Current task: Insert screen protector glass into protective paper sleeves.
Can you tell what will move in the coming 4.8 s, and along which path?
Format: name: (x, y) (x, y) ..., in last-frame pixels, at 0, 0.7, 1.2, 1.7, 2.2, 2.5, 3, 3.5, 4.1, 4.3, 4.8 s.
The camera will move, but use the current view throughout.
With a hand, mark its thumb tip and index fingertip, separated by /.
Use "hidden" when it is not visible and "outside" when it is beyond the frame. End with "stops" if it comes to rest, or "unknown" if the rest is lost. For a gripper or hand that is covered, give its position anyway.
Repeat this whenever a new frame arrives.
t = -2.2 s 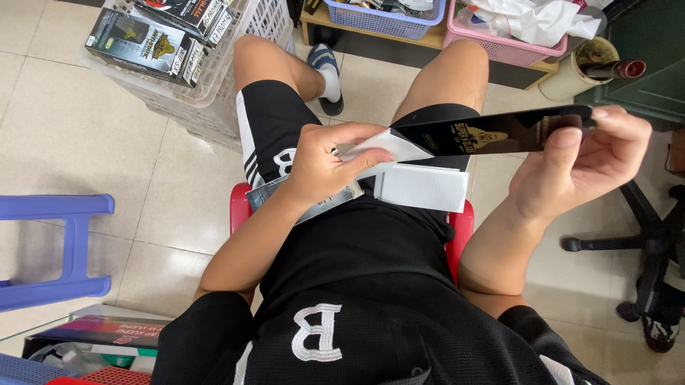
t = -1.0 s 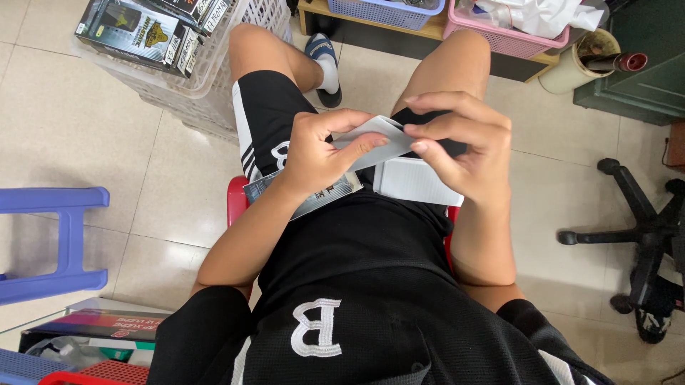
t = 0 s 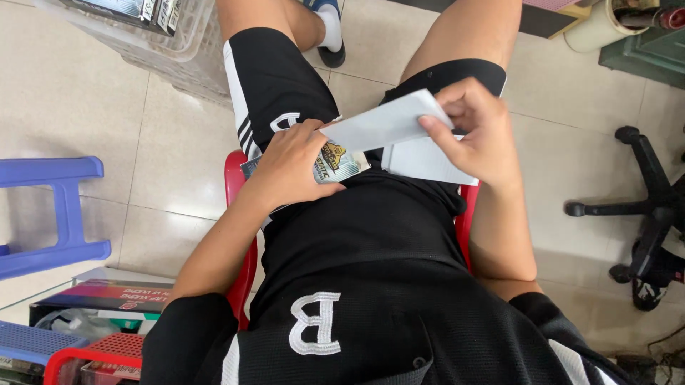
white paper sleeve: (385, 123) (430, 164) (393, 175) hidden hidden hidden hidden hidden hidden hidden hidden
printed screen protector box: (326, 164) (314, 165) (316, 166) (330, 165) (337, 158) (330, 157) (330, 159) (328, 159) (300, 180) stops
white paper sleeve: (428, 160) (428, 160) (428, 160) (428, 160) (440, 153) (451, 151) (452, 156) (453, 154) (456, 194) (441, 181) (424, 142)
left hand: (338, 189)/(334, 128) (338, 191)/(322, 140) (341, 196)/(332, 139) (343, 199)/(342, 137) (345, 194)/(356, 113) (337, 190)/(340, 112) (341, 192)/(342, 117) (341, 191)/(340, 118) (401, 220)/(428, 137) (441, 232)/(486, 152) (422, 189)/(451, 125)
right hand: (426, 117)/(441, 107) (484, 163)/(515, 160) (435, 177)/(461, 174) (432, 192)/(443, 133) (451, 161)/(479, 124) (475, 152)/(493, 124) (505, 139)/(508, 139) (500, 139)/(525, 125) (518, 161)/(566, 143) (476, 156)/(537, 135) (465, 143)/(474, 125)

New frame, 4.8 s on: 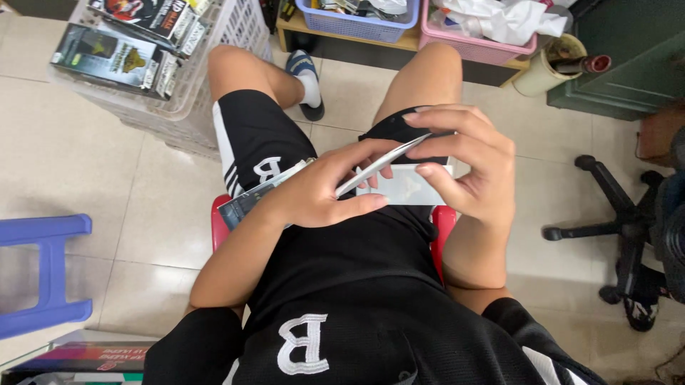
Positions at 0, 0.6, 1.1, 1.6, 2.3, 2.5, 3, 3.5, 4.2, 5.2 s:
white paper sleeve: (380, 166) (391, 171) (394, 174) (385, 176) (384, 175) (383, 177) (374, 168) (369, 154) (380, 134) (295, 85)
black screen protector glass: hidden (417, 166) (419, 166) (416, 166) (411, 166) (414, 172) (431, 140) (465, 154) (409, 145) (339, 104)
left hand: (384, 205)/(403, 150) (388, 210)/(400, 160) (387, 209)/(401, 162) (385, 209)/(402, 164) (382, 208)/(395, 161) (382, 210)/(398, 165) (380, 197)/(399, 162) (358, 141)/(403, 141) (367, 151)/(425, 157) (293, 103)/(363, 94)
right hand: (412, 164)/(418, 148) (426, 164)/(413, 156) (423, 169)/(422, 157) (419, 168)/(424, 155) (422, 160)/(413, 159) (422, 166)/(415, 161) (466, 115)/(466, 117) (546, 116)/(531, 116) (451, 99)/(444, 99) (344, 228)/(317, 186)

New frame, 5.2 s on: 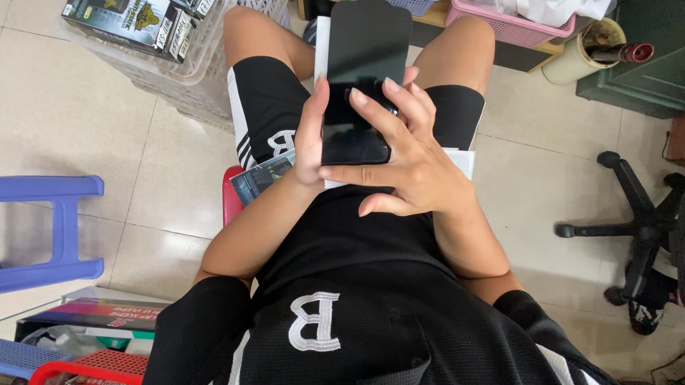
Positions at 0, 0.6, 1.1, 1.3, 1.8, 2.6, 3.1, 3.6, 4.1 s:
white paper sleeve: (322, 59) (322, 60) (339, 72) (349, 80) (372, 90) (393, 108) (404, 137) (404, 121) (399, 122)
black screen protector glass: (364, 83) (367, 85) (383, 96) (389, 102) (404, 117) (417, 135) (449, 135) (551, 95) (525, 98)
left hand: (313, 78)/(390, 74) (315, 86)/(374, 88) (334, 98)/(381, 91) (342, 104)/(386, 95) (355, 115)/(401, 115) (385, 119)/(440, 145) (414, 147)/(425, 138) (398, 131)/(397, 115) (399, 131)/(400, 107)
right hand: (358, 217)/(332, 171) (381, 229)/(336, 162) (392, 213)/(348, 146) (401, 208)/(356, 139) (424, 201)/(376, 134) (500, 122)/(439, 51) (482, 118)/(492, 104) (647, 113)/(641, 91) (587, 100)/(611, 88)

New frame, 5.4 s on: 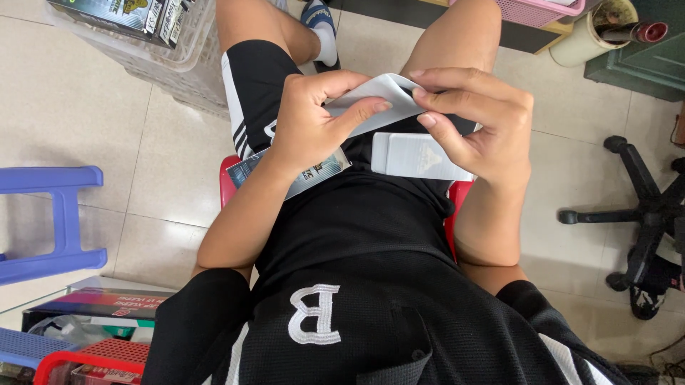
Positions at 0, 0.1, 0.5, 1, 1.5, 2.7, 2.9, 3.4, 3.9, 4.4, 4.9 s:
printed screen protector box: (305, 174) (305, 174) (318, 162) (316, 149) (319, 158) (328, 182) (329, 165) (333, 159) (345, 161) (343, 165) (326, 156)
white paper sleeve: (377, 102) (383, 105) (413, 110) (396, 126) (414, 140) hidden hidden hidden hidden hidden hidden
white paper sleeve: (428, 156) (428, 156) (428, 156) (428, 156) (428, 156) (428, 156) (428, 156) (428, 156) (428, 156) (434, 150) (441, 145)
left hand: (387, 106)/(381, 90) (389, 109)/(384, 92) (348, 179)/(347, 121) (340, 171)/(325, 98) (350, 181)/(340, 139) (342, 218)/(316, 151) (344, 203)/(326, 146) (345, 198)/(335, 159) (354, 198)/(347, 145) (350, 203)/(365, 133) (349, 191)/(355, 127)
right hand: (420, 110)/(423, 100) (415, 113)/(427, 91) (434, 108)/(449, 103) (431, 129)/(442, 119) (448, 139)/(461, 130) (406, 173)/(408, 118) (390, 187)/(388, 131) (346, 220)/(341, 165) (378, 193)/(388, 153) (439, 167)/(464, 110) (459, 147)/(481, 120)

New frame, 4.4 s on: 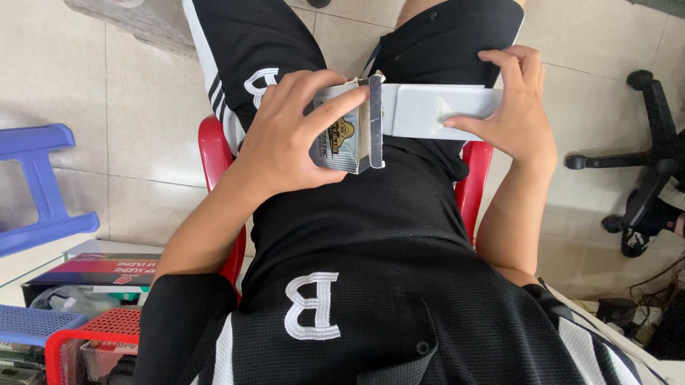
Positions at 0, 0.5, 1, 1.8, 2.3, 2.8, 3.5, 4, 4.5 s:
printed screen protector box: (337, 130) (321, 118) (317, 125) (228, 241) stops
white paper sleeve: (445, 111) (453, 104) (452, 113) (424, 238) (426, 231) (421, 222) (397, 186) (461, 147) (342, 49)
black screen protector glass: hidden hidden hidden hidden (457, 158) (458, 150) (461, 138) (461, 139) (391, 76)
left hand: (346, 173)/(364, 93) (345, 158)/(350, 82) (368, 151)/(360, 82) (401, 197)/(441, 132) (398, 201)/(431, 137) (391, 186)/(421, 134) (381, 161)/(412, 115) (408, 130)/(444, 108) (331, 76)/(428, 70)
right hand: (446, 126)/(481, 58) (469, 103)/(498, 69) (474, 98)/(513, 62) (472, 142)/(487, 134) (458, 163)/(461, 148) (455, 171)/(464, 154) (472, 148)/(491, 124) (539, 113)/(536, 94) (461, 182)/(496, 46)

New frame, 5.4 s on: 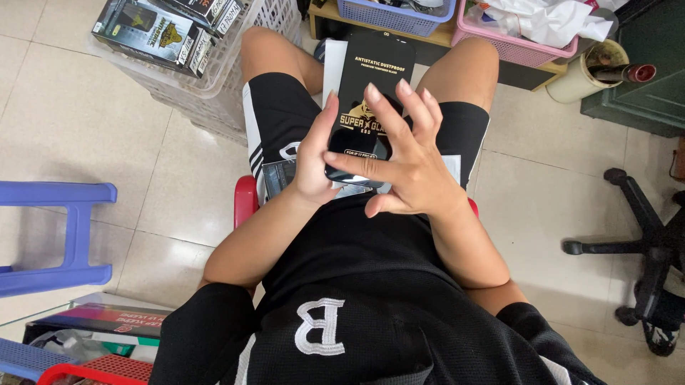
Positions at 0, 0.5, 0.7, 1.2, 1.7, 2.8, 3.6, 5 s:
printed screen protector box: (285, 178) (285, 178) (285, 178) (285, 178) (285, 178) (285, 178) (336, 171) (332, 193)
white paper sleeve: (333, 73) (367, 96) (387, 97) (404, 126) (397, 141) (373, 137) (414, 142) (410, 220)
black screen protector glass: (369, 109) (391, 137) (405, 145) (426, 155) (554, 135) (414, 126) hidden hidden
left hand: (330, 96)/(379, 90) (360, 115)/(410, 132) (375, 123)/(425, 146) (397, 149)/(410, 142) (392, 148)/(391, 123) (380, 137)/(379, 125) (362, 171)/(357, 129) (324, 223)/(317, 219)
right hand: (365, 218)/(333, 157) (449, 145)/(386, 91) (479, 79)/(435, 72) (455, 135)/(463, 119) (639, 143)/(669, 126) (440, 133)/(449, 122) (435, 141)/(440, 134) (450, 227)/(474, 208)

